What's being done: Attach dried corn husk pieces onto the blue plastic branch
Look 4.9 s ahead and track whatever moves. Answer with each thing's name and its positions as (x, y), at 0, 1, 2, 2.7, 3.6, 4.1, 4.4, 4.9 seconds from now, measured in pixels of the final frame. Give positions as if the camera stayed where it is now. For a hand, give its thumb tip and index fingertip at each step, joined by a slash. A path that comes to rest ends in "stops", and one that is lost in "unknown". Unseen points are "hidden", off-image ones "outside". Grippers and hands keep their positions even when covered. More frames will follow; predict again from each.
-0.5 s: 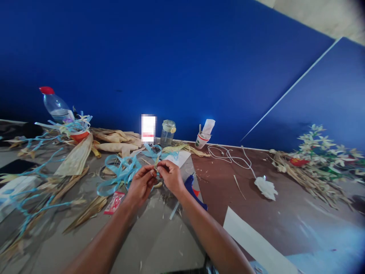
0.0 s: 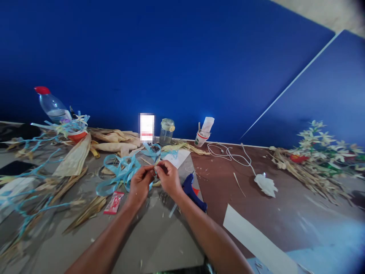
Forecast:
left hand: (155, 171)/(155, 168) (153, 168)/(152, 172) (157, 172)/(157, 173) (157, 172)/(156, 174) (158, 172)/(157, 169) (162, 175)/(159, 174) (154, 170)/(151, 170) (149, 166)/(146, 166)
right hand: (156, 167)/(156, 168) (158, 168)/(156, 168) (159, 166)/(162, 168) (158, 165)/(161, 170) (160, 166)/(163, 169) (163, 161)/(164, 166) (165, 161)/(164, 162) (170, 169)/(168, 170)

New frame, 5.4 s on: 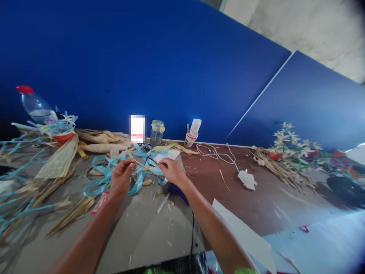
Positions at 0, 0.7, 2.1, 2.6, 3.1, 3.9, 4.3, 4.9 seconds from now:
thin branch stem with blue wrapping: (139, 164) (136, 165) (134, 164) (137, 164) (137, 166) (134, 167) (130, 169) (130, 165)
short pale yellow corn husk piece: hidden (155, 162) (153, 157) (149, 165) (145, 167) (142, 166) (138, 166) (147, 165)
right hand: (160, 165)/(157, 166) (154, 164)/(151, 166) (159, 160)/(157, 161) (156, 166)/(151, 167) (153, 170)/(149, 171) (150, 173)/(146, 173) (148, 174)/(147, 176) (151, 172)/(151, 176)

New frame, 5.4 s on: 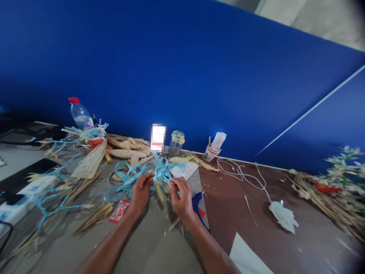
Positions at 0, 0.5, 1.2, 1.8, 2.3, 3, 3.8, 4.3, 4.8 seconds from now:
thin branch stem with blue wrapping: (151, 177) (148, 179) (145, 178) (142, 175) (146, 178) hidden hidden hidden hidden
long tan corn husk: (129, 155) (129, 155) (129, 155) (126, 153) (163, 159) (158, 179) (164, 183) (166, 182) (160, 178)
left hand: (154, 178)/(155, 177) (152, 176)/(151, 175) (148, 175)/(148, 177) (145, 174)/(144, 176) (149, 175)/(147, 176) unknown
right hand: (173, 185)/(169, 182) (167, 162)/(165, 161) (144, 146)/(143, 149) (139, 157)/(136, 158) (167, 162)/(169, 162) (161, 185)/(164, 185) (171, 176)/(174, 180) (177, 173)/(176, 179) (198, 164)/(192, 169)

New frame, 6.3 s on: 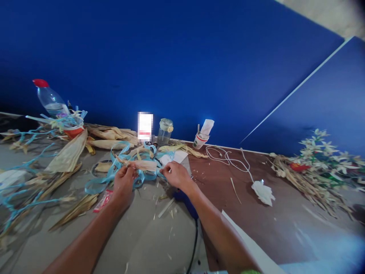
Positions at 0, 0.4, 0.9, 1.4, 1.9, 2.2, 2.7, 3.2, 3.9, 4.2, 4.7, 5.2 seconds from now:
long light-blue ribbon: (115, 169) (115, 169) (126, 170) (117, 164) stops
long tan corn husk: (143, 165) (141, 163) (140, 163) (140, 162) (138, 161) (138, 161) (141, 163) (141, 163) (135, 160) (134, 159) (143, 162) (142, 160)
black-handled scissors: (157, 161) (156, 159) (154, 161) (157, 153) (165, 145) (132, 172) (131, 180) (132, 183) (144, 177) (147, 176) (142, 177) (141, 178)
left hand: (137, 163)/(135, 170) (133, 162)/(132, 168) (133, 161)/(132, 168) (131, 162)/(131, 168) (131, 161)/(129, 168) (133, 163)/(131, 168) (136, 161)/(132, 170) (134, 163)/(133, 171) (128, 162)/(126, 167) (126, 159)/(125, 167) (136, 163)/(133, 169) (136, 164)/(133, 169)
right hand: (163, 169)/(164, 171) (149, 172)/(145, 167) (159, 164)/(157, 165) (161, 157)/(161, 161) (180, 144)/(181, 152) (146, 172)/(150, 179) (130, 197)/(131, 196) (136, 195)/(132, 180) (139, 183)/(145, 170) (142, 179)/(143, 173) (139, 185)/(138, 179) (137, 187)/(137, 182)

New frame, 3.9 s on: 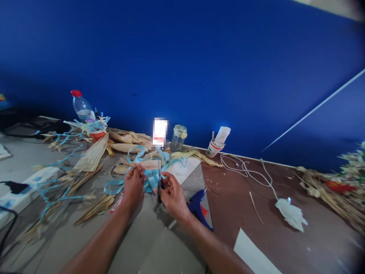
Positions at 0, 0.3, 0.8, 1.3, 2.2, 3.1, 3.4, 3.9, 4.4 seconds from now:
long tan corn husk: (150, 164) (149, 163) (157, 167) (156, 165) (157, 166) (155, 165) (155, 165) (153, 164) (150, 164)
left hand: (144, 166)/(141, 171) (142, 163)/(141, 171) (151, 168)/(148, 174) (151, 168)/(148, 173) (151, 168)/(149, 173) (150, 168)/(147, 172) stops
right hand: (154, 189)/(159, 175) (157, 185)/(157, 179) (153, 190)/(152, 183) (151, 192)/(151, 186) (152, 191)/(151, 186) (156, 190)/(154, 184) (155, 189)/(154, 189) (156, 190)/(156, 192) (157, 189)/(154, 189)

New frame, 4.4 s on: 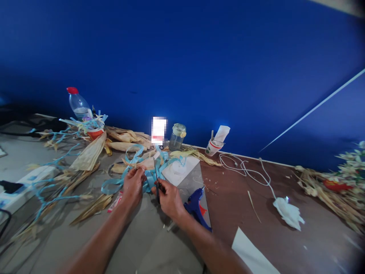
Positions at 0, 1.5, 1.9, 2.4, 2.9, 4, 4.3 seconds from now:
long tan corn husk: (148, 163) (158, 164) (161, 169) (153, 167) (162, 171) (152, 171) (146, 167)
black-handled scissors: (157, 182) hidden (173, 173) (170, 173) (175, 171) (171, 173) (168, 176)
left hand: (146, 166)/(143, 171) (150, 171)/(156, 170) (161, 176)/(162, 172) (155, 170)/(154, 169) (165, 181)/(163, 180) (157, 171)/(154, 169) (151, 168)/(147, 169)

